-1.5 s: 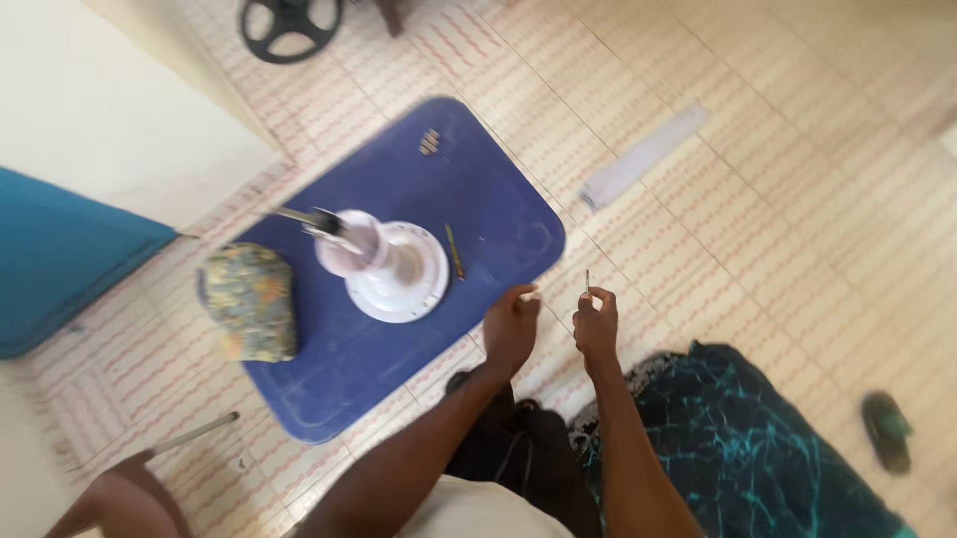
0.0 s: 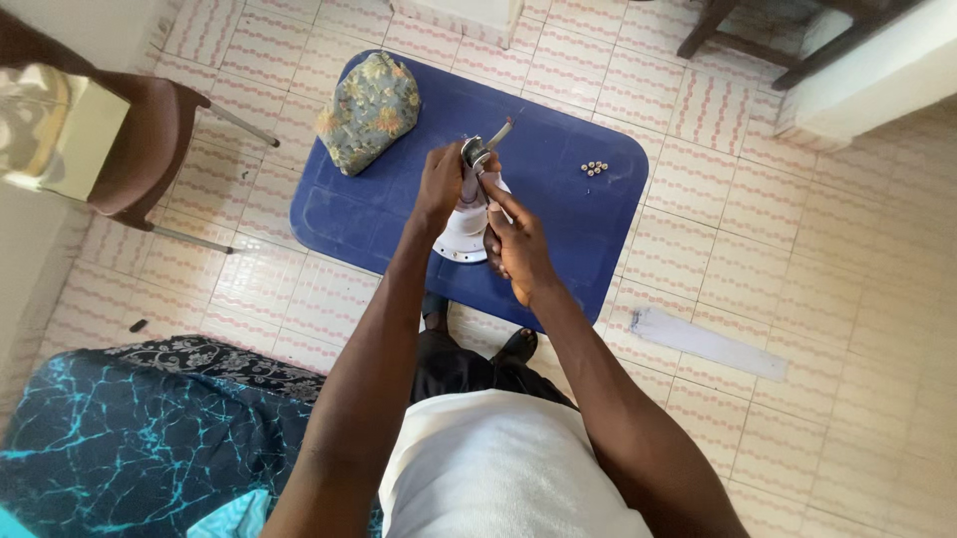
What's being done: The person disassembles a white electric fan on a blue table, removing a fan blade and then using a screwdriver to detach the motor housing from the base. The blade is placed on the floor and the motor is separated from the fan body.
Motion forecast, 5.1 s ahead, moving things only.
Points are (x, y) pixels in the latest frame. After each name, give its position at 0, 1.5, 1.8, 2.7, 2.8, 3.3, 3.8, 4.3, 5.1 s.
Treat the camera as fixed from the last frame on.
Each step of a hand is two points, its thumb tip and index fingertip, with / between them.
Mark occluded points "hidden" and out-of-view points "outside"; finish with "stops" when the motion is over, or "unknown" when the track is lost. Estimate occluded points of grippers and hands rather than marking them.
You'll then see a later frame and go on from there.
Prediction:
black and yellow screwdriver: (498, 214) (493, 206) (490, 199) (495, 203) (494, 188) (506, 213) (505, 202) (511, 202) (509, 192)
left hand: (464, 143)/(491, 156) (479, 140)/(484, 145) (474, 140)/(483, 150) (466, 135)/(480, 148) (473, 137)/(481, 139) (474, 136)/(491, 150) (494, 156)/(494, 146) (496, 155)/(499, 153) (479, 136)/(496, 158)
right hand: (489, 208)/(483, 182) (495, 186)/(483, 196) (486, 186)/(474, 202) (493, 181)/(485, 191) (491, 179)/(480, 191) (494, 187)/(493, 171) (507, 184)/(495, 196) (498, 187)/(489, 207) (493, 180)/(496, 181)

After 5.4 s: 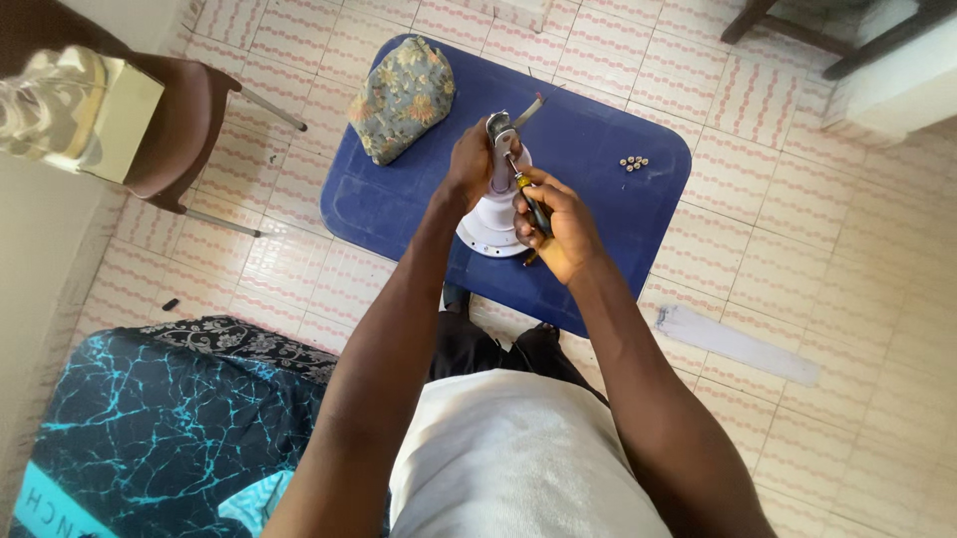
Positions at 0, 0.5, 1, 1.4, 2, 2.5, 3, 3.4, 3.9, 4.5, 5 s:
white fan motor with downrod and canopy cups: (495, 200) (496, 201) (499, 206) (500, 207) (500, 203) (500, 208) (502, 203) (506, 208) (485, 202) (470, 150) (464, 137)
black and yellow screwdriver: (531, 200) (525, 191) (527, 193) (527, 195) (534, 182) (534, 185) (544, 197) (547, 215) (519, 189) (469, 111) (471, 86)
left hand: (491, 118)/(511, 139) (497, 123)/(515, 144) (512, 133)/(525, 157) (517, 136)/(525, 158) (510, 132)/(523, 154) (503, 127)/(520, 151) (468, 111)/(518, 138) (504, 168)/(490, 148) (464, 133)/(470, 132) (443, 23)/(462, 44) outside/(452, 20)
right hand: (530, 186)/(517, 166) (534, 174)/(521, 175) (529, 172)/(521, 186) (525, 178)/(515, 190) (518, 176)/(508, 185) (516, 174)/(521, 173) (548, 178)/(546, 191) (555, 191)/(540, 192) (518, 181)/(510, 163) (462, 113)/(461, 93) (463, 84)/(462, 71)

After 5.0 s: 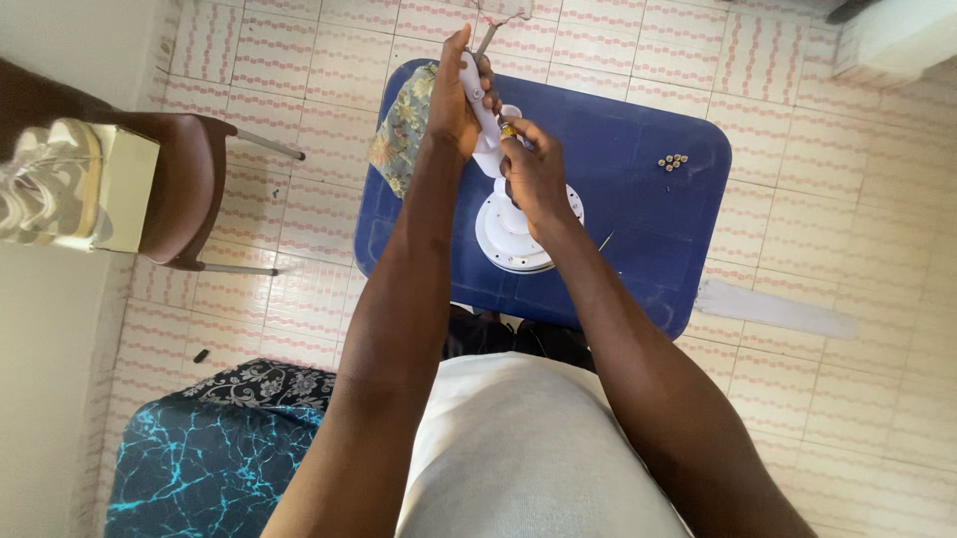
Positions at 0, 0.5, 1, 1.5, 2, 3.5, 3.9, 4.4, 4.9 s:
white fan motor with downrod and canopy cups: (504, 187) (499, 185) (493, 184) (489, 183) (530, 213) (567, 236) (564, 238) stops
black and yellow screwdriver: (508, 136) (492, 117) (481, 105) (487, 108) (558, 165) (596, 208) (592, 207) (603, 207) (614, 250)
left hand: (459, 34)/(476, 64) (450, 25)/(466, 42) (443, 22)/(462, 47) (461, 24)/(481, 50) (554, 81)/(560, 108) (610, 120)/(599, 167) (603, 118)/(595, 165) (593, 121)/(586, 171) (564, 164)/(572, 186)
right hand: (503, 138)/(495, 119) (488, 121)/(483, 87) (477, 110)/(474, 87) (482, 106)/(476, 91) (558, 137)/(544, 143) (597, 187)/(582, 199) (592, 188)/(570, 203) (586, 188)/(586, 192) (609, 227)/(595, 233)

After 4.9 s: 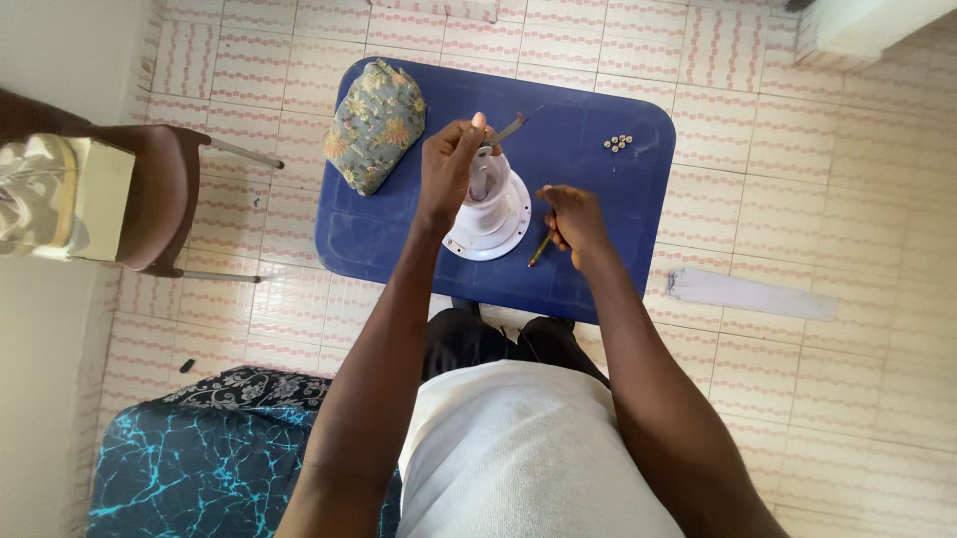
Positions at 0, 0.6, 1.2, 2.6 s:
black and yellow screwdriver: (553, 214) (544, 204) (527, 203) (540, 246)
left hand: (476, 118)/(494, 144) (465, 179)/(454, 156) (481, 224)/(474, 189) (489, 231)/(474, 197)
right hand: (545, 191)/(535, 199) (527, 199)/(529, 206) (504, 201)/(509, 197) (539, 218)/(528, 225)

